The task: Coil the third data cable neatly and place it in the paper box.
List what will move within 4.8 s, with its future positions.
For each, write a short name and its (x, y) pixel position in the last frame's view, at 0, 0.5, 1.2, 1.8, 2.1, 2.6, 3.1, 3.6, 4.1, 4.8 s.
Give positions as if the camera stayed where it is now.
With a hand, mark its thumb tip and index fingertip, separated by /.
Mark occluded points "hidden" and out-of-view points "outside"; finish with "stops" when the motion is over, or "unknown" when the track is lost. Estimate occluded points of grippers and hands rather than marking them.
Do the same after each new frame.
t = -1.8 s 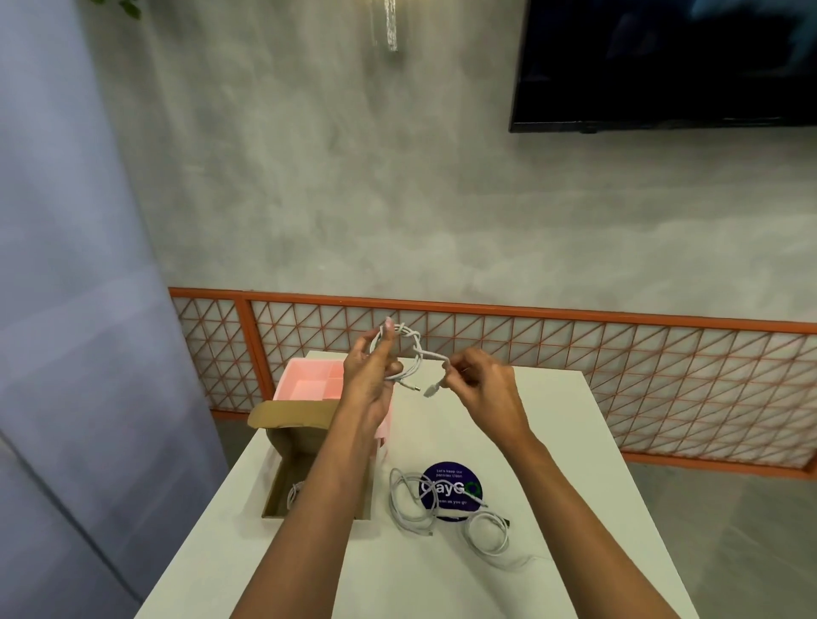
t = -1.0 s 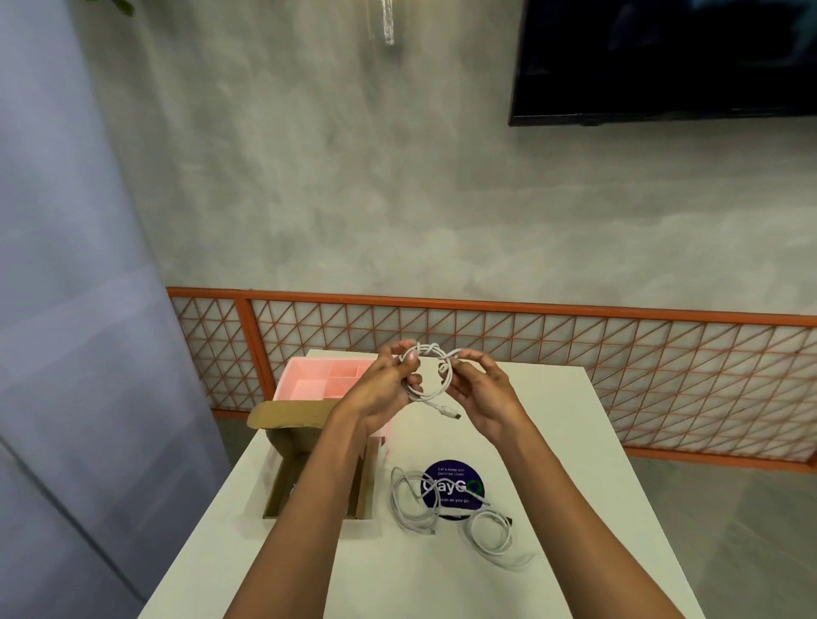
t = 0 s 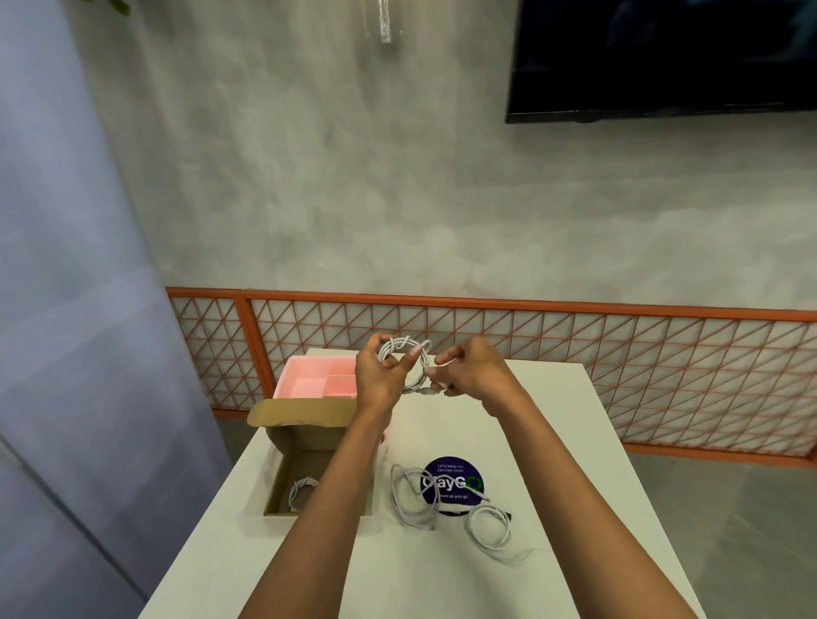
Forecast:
white data cable: (405, 362) (402, 364) (406, 355) (406, 358) (416, 361) (433, 355) (433, 362) (438, 358) (437, 370) (418, 361)
left hand: (419, 351)/(405, 345) (413, 349)/(394, 344) (423, 339)/(402, 331) (424, 343)/(401, 336) (427, 350)/(416, 340) (422, 357)/(409, 347) (421, 360)/(411, 352) (435, 359)/(425, 346) (426, 368)/(415, 356) (400, 352)/(412, 346)
right hand: (428, 369)/(435, 367) (426, 374)/(417, 378) (440, 373)/(441, 372) (438, 370)/(425, 365) (431, 373)/(433, 371) (447, 372)/(445, 370) (444, 379)/(443, 379) (445, 368)/(445, 371) (436, 380)/(433, 380) (438, 346)/(427, 363)

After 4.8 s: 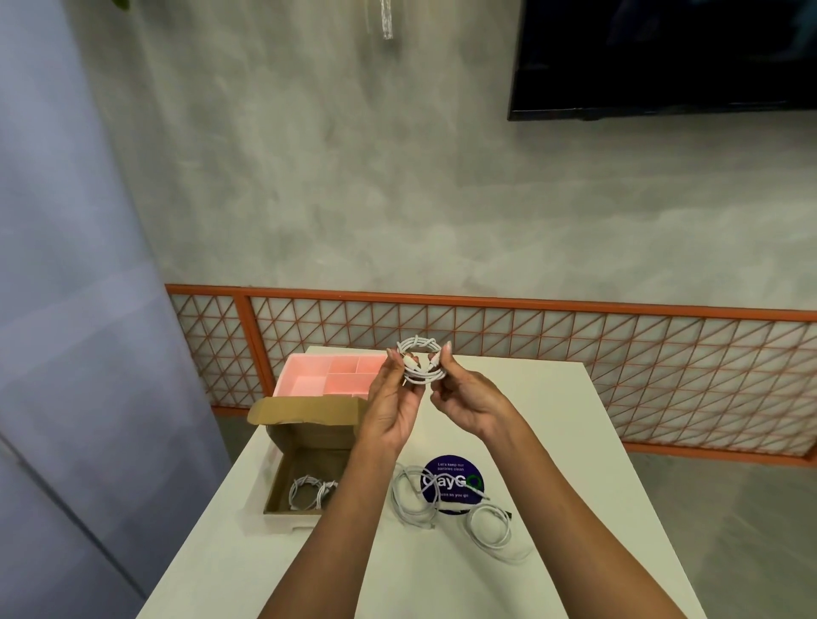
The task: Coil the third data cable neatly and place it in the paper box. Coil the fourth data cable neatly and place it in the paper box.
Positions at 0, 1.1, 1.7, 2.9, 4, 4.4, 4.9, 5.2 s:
white data cable: (420, 360) (421, 373) (381, 443) (320, 466) stops
white data cable: (415, 494) (415, 494) (415, 494) (415, 494) (418, 489) (428, 471) (428, 443) (435, 439)
left hand: (402, 350)/(414, 344) (395, 356)/(406, 360) (358, 434)/(359, 424) (322, 477)/(313, 469) (410, 490)/(396, 483) (415, 445)/(429, 450) (433, 391)/(450, 395) (422, 398)/(437, 403)
right hand: (439, 345)/(428, 362) (441, 358)/(427, 369) (406, 427)/(403, 434) (342, 459)/(339, 457) (449, 479)/(437, 467) (451, 488)/(447, 469) (475, 410)/(479, 422) (492, 377)/(480, 393)

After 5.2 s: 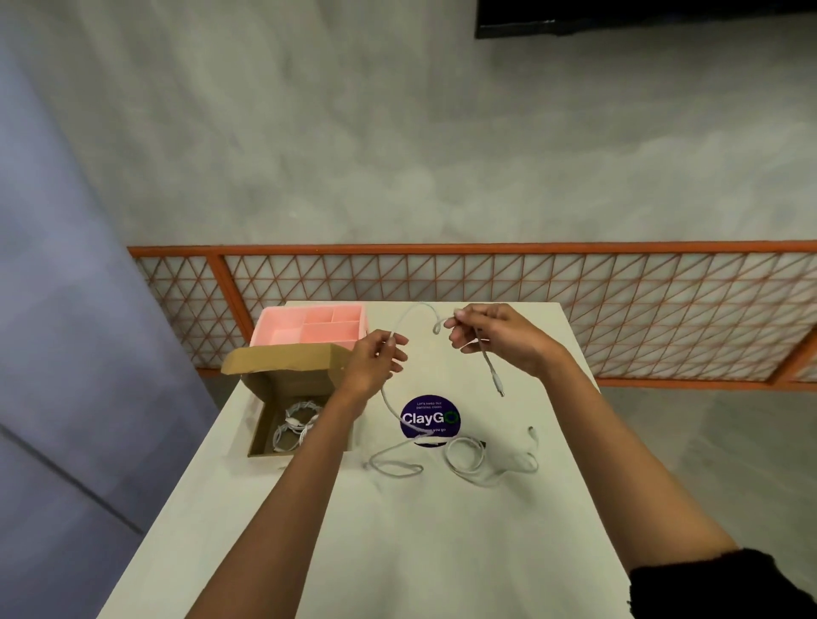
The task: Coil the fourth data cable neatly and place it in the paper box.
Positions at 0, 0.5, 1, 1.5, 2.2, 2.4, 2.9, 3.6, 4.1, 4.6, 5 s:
white data cable: (406, 376) (411, 396) (426, 375) (460, 373) (426, 341) (408, 348) (419, 355) (412, 355) (407, 347) (407, 338) (396, 338)
left hand: (390, 338)/(405, 341) (428, 333)/(447, 360) (400, 292)/(420, 308) (393, 306)/(404, 321) (354, 278)/(382, 293) (348, 273)/(378, 275) (362, 305)/(390, 320) (374, 301)/(377, 326) (365, 303)/(371, 316) (363, 288)/(393, 289) (364, 276)/(386, 265)
right hand: (457, 311)/(445, 328) (427, 311)/(427, 321) (435, 296)/(409, 325) (416, 299)/(416, 324) (408, 322)/(417, 336) (386, 337)/(400, 361) (385, 296)/(390, 313) (391, 285)/(403, 320) (397, 291)/(397, 305) (417, 288)/(412, 307) (387, 341)/(390, 362)

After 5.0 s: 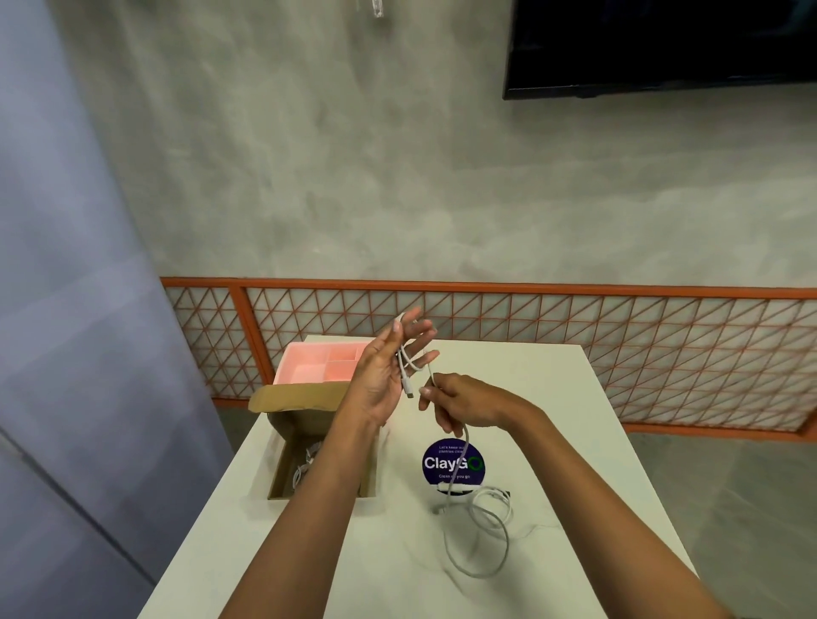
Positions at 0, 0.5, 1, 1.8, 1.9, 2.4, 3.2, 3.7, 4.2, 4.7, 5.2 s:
white data cable: (428, 383) (430, 383) (439, 375) (432, 382) (432, 384) (428, 362) (414, 359) (423, 371) (443, 377) (443, 381) (435, 354)
left hand: (402, 321)/(423, 311) (415, 328)/(431, 321) (425, 342)/(433, 351) (431, 350)/(425, 371) (437, 352)/(427, 376) (425, 336)/(454, 345) (411, 318)/(431, 314) (427, 341)/(448, 346) (448, 361)/(475, 368) (445, 364)/(446, 377) (414, 328)/(425, 352)
right hand: (421, 386)/(423, 407) (427, 395)/(433, 415) (441, 343)/(462, 380) (439, 333)/(451, 346) (438, 327)/(450, 339) (456, 321)/(454, 333) (420, 391)/(428, 422) (429, 343)/(446, 379) (442, 316)/(456, 306) (437, 317)/(453, 354) (446, 300)/(460, 346)

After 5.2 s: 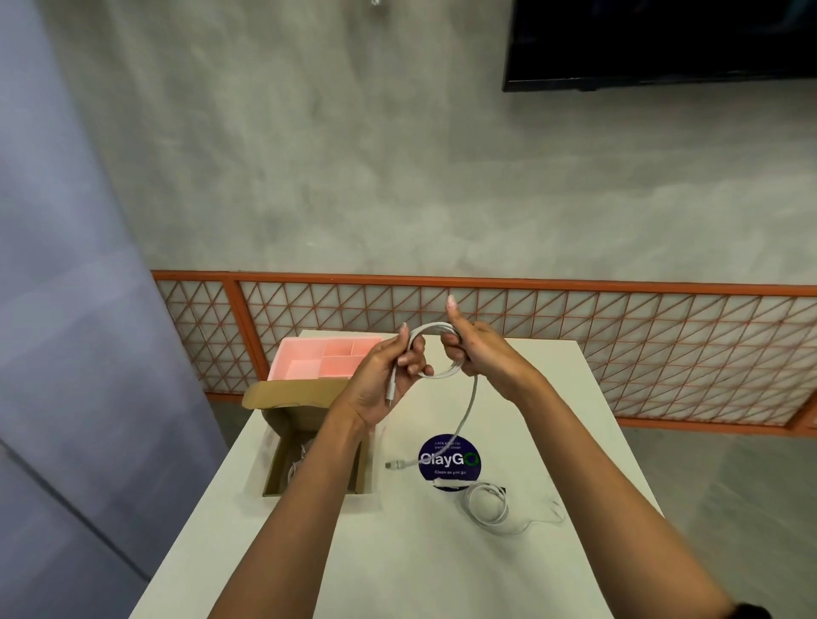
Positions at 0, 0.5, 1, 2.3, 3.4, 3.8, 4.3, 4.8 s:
white data cable: (433, 351) (443, 356) (418, 338) (431, 364) (432, 367) (430, 377) (437, 375) (440, 377)
left hand: (412, 324)/(423, 348) (433, 317)/(438, 346) (397, 303)/(403, 327) (418, 331)/(420, 354) (424, 350)/(427, 366) (430, 359)/(438, 364) (443, 356)/(444, 366) (447, 356)/(453, 365)
right hand: (445, 296)/(459, 342) (446, 312)/(460, 347) (466, 347)/(454, 361) (424, 362)/(431, 375) (444, 291)/(440, 303) (494, 279)/(478, 290) (501, 310)/(492, 316) (465, 344)/(456, 344)

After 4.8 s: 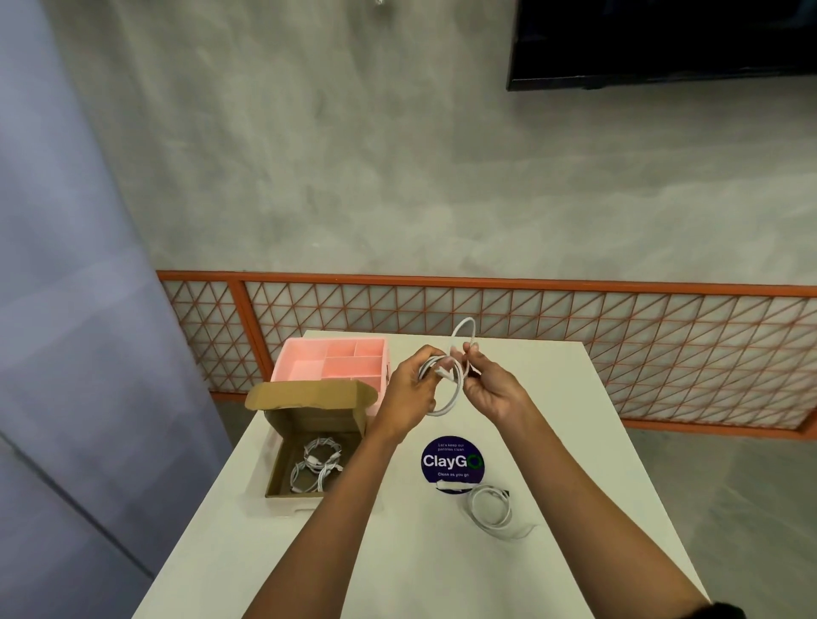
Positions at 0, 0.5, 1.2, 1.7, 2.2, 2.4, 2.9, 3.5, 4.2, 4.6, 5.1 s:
white data cable: (442, 379) (423, 375) (402, 375) (393, 376) (419, 384) (417, 380) (429, 379) (417, 378) (392, 367) (392, 371) (397, 355)
left hand: (449, 359)/(455, 367) (428, 352)/(427, 360) (403, 352)/(402, 362) (393, 350)/(398, 357) (404, 364)/(422, 371) (412, 356)/(424, 364) (441, 364)/(441, 354) (418, 368)/(420, 354) (397, 348)/(394, 343) (396, 352)/(398, 349) (413, 351)/(402, 332)
right hand: (468, 346)/(459, 346) (441, 342)/(422, 371) (445, 343)/(433, 355) (463, 323)/(450, 336) (494, 304)/(479, 309) (498, 303)/(483, 304) (479, 328)/(467, 326) (413, 370)/(414, 372) (443, 397)/(425, 392) (447, 388)/(435, 385) (486, 322)/(474, 328)

